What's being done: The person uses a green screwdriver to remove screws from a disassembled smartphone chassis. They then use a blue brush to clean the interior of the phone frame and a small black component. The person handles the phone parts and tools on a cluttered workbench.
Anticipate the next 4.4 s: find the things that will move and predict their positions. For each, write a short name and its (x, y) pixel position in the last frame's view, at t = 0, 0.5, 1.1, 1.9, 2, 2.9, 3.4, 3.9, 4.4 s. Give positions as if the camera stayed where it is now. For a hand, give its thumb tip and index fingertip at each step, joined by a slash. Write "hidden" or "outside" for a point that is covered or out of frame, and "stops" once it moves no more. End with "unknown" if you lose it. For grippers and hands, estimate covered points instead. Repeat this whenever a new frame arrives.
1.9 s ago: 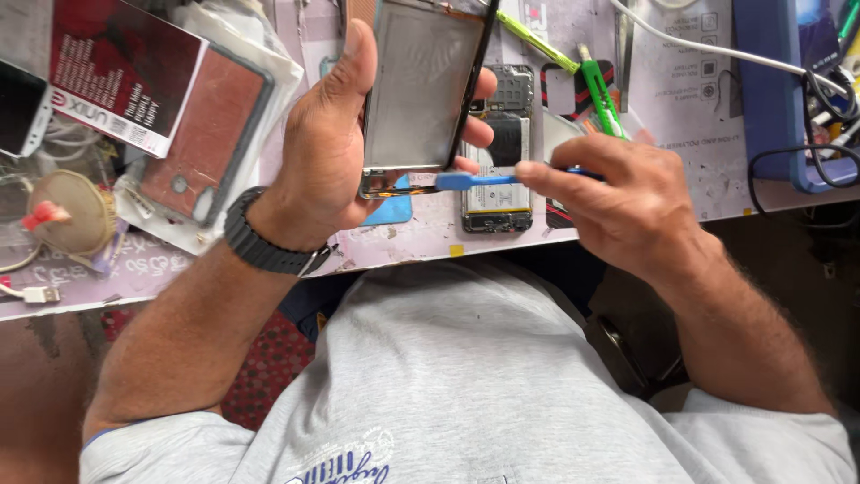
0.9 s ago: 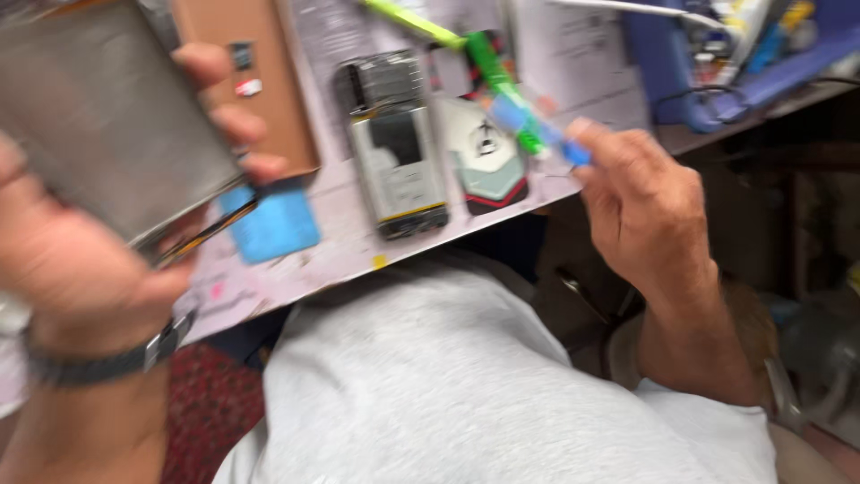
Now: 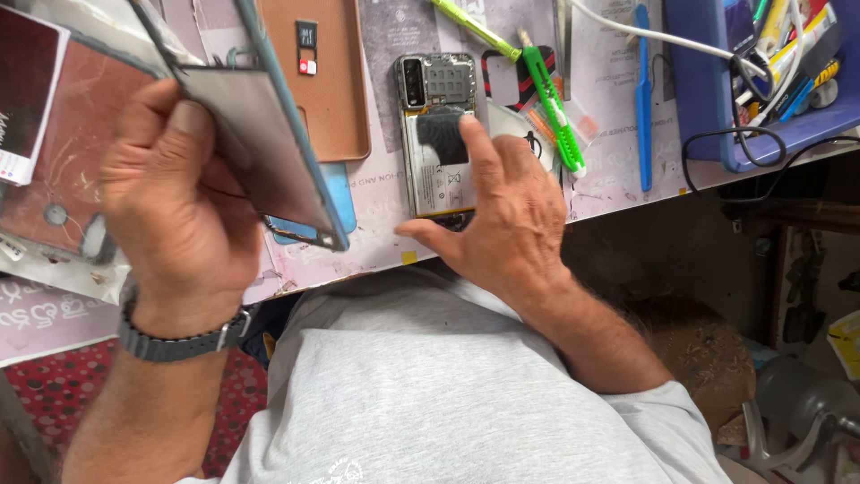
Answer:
grey phone mid-frame with metal plate: (242, 114) (234, 137) (168, 128) (160, 116) stops
small black camera lens cover: (413, 82) (413, 82) (413, 82) (412, 94) (413, 95) (412, 94) (418, 91) (446, 79) (484, 117)
opened smartphone with exposed battery: (441, 141) (448, 135) (451, 139) (455, 146) (456, 146) (452, 146) (454, 147) (454, 144) (456, 133)
left hand: (189, 111)/(205, 98) (177, 154)/(171, 126) (133, 142)/(105, 106) (461, 216)/(414, 182) (461, 215)/(413, 184) (458, 214)/(414, 190) (454, 219)/(428, 142) (455, 218)/(429, 146) (449, 168)/(437, 104)
right hand: (408, 228)/(473, 119) (432, 219)/(465, 121) (502, 110)/(508, 79) (420, 129)/(395, 69) (422, 128)/(397, 70) (430, 109)/(409, 62) (435, 100)/(419, 60) (458, 86)/(439, 51) (507, 131)/(513, 115)

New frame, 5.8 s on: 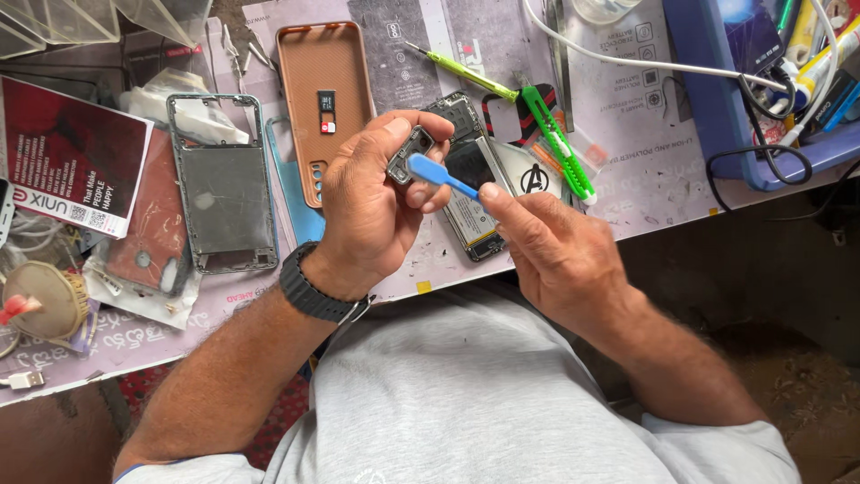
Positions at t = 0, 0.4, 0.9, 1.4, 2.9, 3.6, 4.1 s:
blue toothbrush: (494, 202) (475, 205) (483, 182) (463, 204) (454, 212) (468, 186) (450, 193)
small black camera lens cover: (408, 155) (404, 156) (388, 149) (402, 143) (389, 154) (378, 157) (375, 162)
left hand: (395, 125)/(439, 130) (352, 100)/(425, 149) (324, 95)/(418, 135) (332, 99)/(420, 131) (315, 105)/(399, 142) (320, 101)/(402, 147) (311, 104)/(395, 149)
right hand: (504, 232)/(490, 192) (484, 225)/(459, 196) (490, 205)/(475, 172) (482, 217)/(461, 180) (463, 222)/(450, 186) (480, 214)/(461, 179) (467, 221)/(452, 183)

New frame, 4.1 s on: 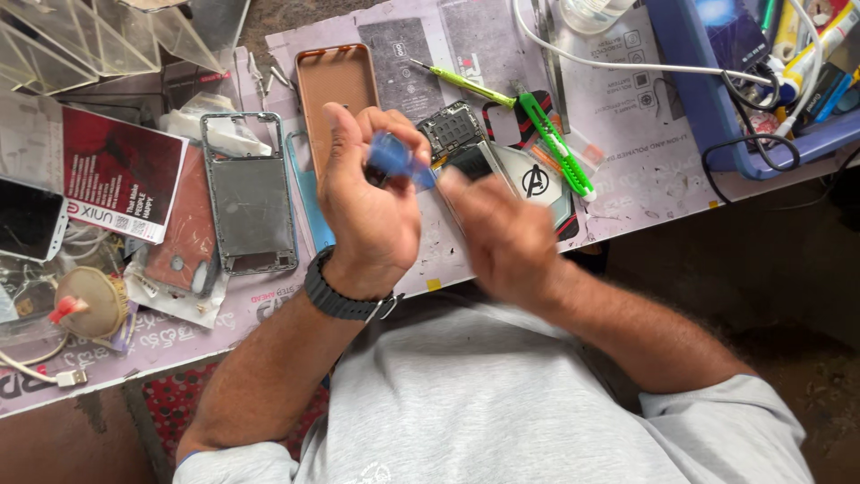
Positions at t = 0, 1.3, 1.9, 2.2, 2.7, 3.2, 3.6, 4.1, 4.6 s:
blue toothbrush: (450, 188) (444, 205) (510, 156) (488, 133) (502, 140) (503, 172) (462, 224) (456, 193) (450, 191)
small black camera lens cover: (380, 161) (390, 154) (385, 158) (450, 209) (432, 202) (408, 183) (402, 172) (392, 179) (387, 180)
left hand: (324, 111)/(399, 150) (325, 112)/(400, 149) (315, 109)/(405, 141) (504, 254)/(460, 161) (395, 175)/(448, 182) (357, 170)/(430, 166) (337, 186)/(413, 154) (331, 185)/(402, 160) (340, 189)/(398, 160)
right hand: (468, 215)/(449, 177) (462, 219)/(447, 190) (491, 188)/(499, 145) (467, 192)/(462, 150) (455, 198)/(465, 172) (499, 199)/(475, 163) (473, 234)/(453, 200) (476, 210)/(454, 172) (467, 216)/(444, 176)

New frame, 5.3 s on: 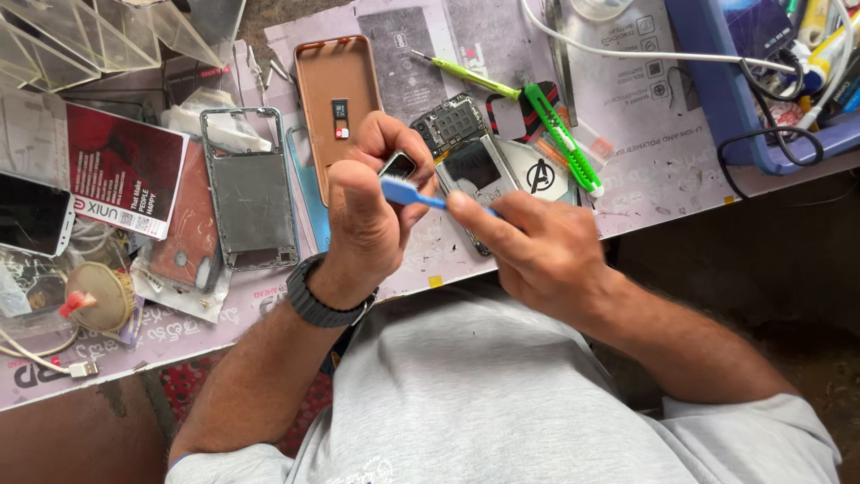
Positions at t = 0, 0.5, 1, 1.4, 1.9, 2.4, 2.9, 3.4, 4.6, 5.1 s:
blue toothbrush: (470, 211) (634, 147) (611, 119) stops
small black camera lens cover: (395, 172) (415, 176) (430, 179) (425, 171) (449, 125) (410, 148) (412, 147) (409, 148) (399, 142) (399, 142)
left hand: (338, 188)/(410, 162) (415, 174)/(422, 173) (416, 179)/(422, 167) (406, 169)/(417, 158) (367, 145)/(370, 120) (375, 167)/(378, 155) (385, 173)/(385, 159) (388, 173)/(386, 155) (283, 203)/(212, 171) (248, 207)/(162, 179)
right hand: (494, 222)/(458, 195) (624, 153)/(633, 120) (442, 210)/(440, 159) (449, 190)/(441, 154) (456, 155)/(447, 103) (428, 169)/(409, 126) (426, 173)/(410, 126) (423, 175)/(407, 126) (443, 157)/(435, 125) (433, 187)/(429, 149)

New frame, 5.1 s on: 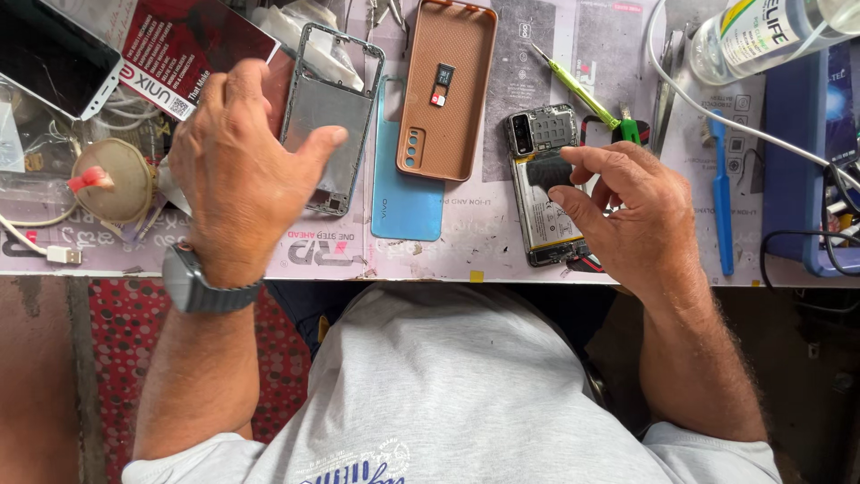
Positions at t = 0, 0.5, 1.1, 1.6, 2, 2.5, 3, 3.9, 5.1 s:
grey phone mid-frame with metal plate: (327, 121) (319, 105) (321, 130) (376, 133) (505, 161) (553, 163) (635, 147) (728, 182) (549, 182)
left hand: (337, 139)/(263, 73) (336, 136)/(279, 65) (291, 121)/(284, 115) (346, 154)/(340, 137) (488, 193)/(483, 176) (495, 175)/(504, 156) (476, 167)/(463, 124) (492, 241)/(481, 234) (502, 249)/(513, 213)
right hand: (549, 194)/(564, 157) (595, 218)/(630, 177) (517, 252)/(587, 180) (522, 240)/(588, 164) (481, 260)/(550, 182) (553, 255)/(601, 178) (624, 247)/(669, 179) (688, 258)/(758, 206) (537, 262)/(600, 199)

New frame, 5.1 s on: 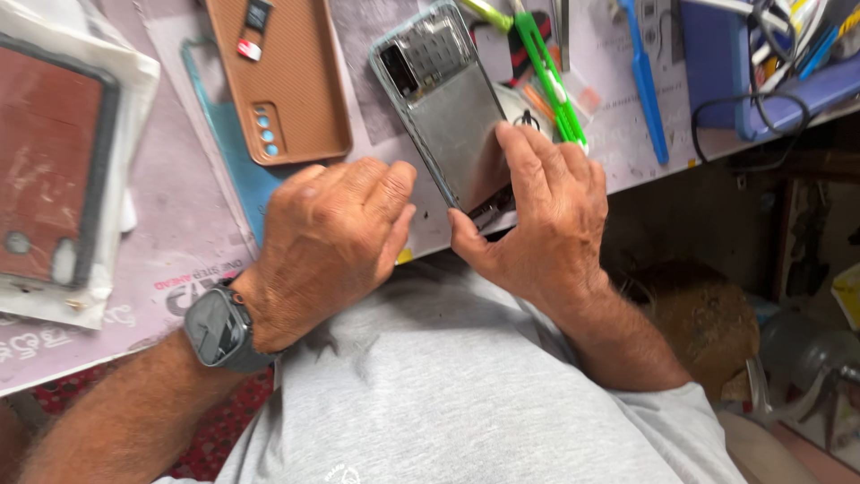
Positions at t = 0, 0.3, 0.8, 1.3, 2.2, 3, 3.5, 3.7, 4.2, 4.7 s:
grey phone mid-frame with metal plate: (445, 114) (444, 122) (443, 122) (445, 128) (448, 130) (445, 125) (445, 127) (445, 127) (444, 125) (449, 137)
opened smartphone with exposed battery: (449, 124) (449, 124) (449, 124) (449, 124) (449, 124) (449, 124) (449, 124) (449, 124) (449, 124) (449, 144)
left hand: (409, 217)/(406, 173) (414, 227)/(418, 151) (420, 233)/(421, 151) (422, 232)/(423, 153) (422, 233)/(420, 148) (422, 231)/(419, 146) (424, 234)/(420, 142) (422, 234)/(419, 146) (423, 234)/(417, 152) (427, 230)/(416, 153)
right hand: (459, 213)/(507, 124) (454, 218)/(502, 131) (448, 220)/(498, 132) (451, 223)/(500, 133) (453, 224)/(503, 137) (442, 219)/(499, 132) (448, 218)/(495, 129) (449, 219)/(495, 130) (447, 222)/(494, 135) (469, 184)/(508, 111)

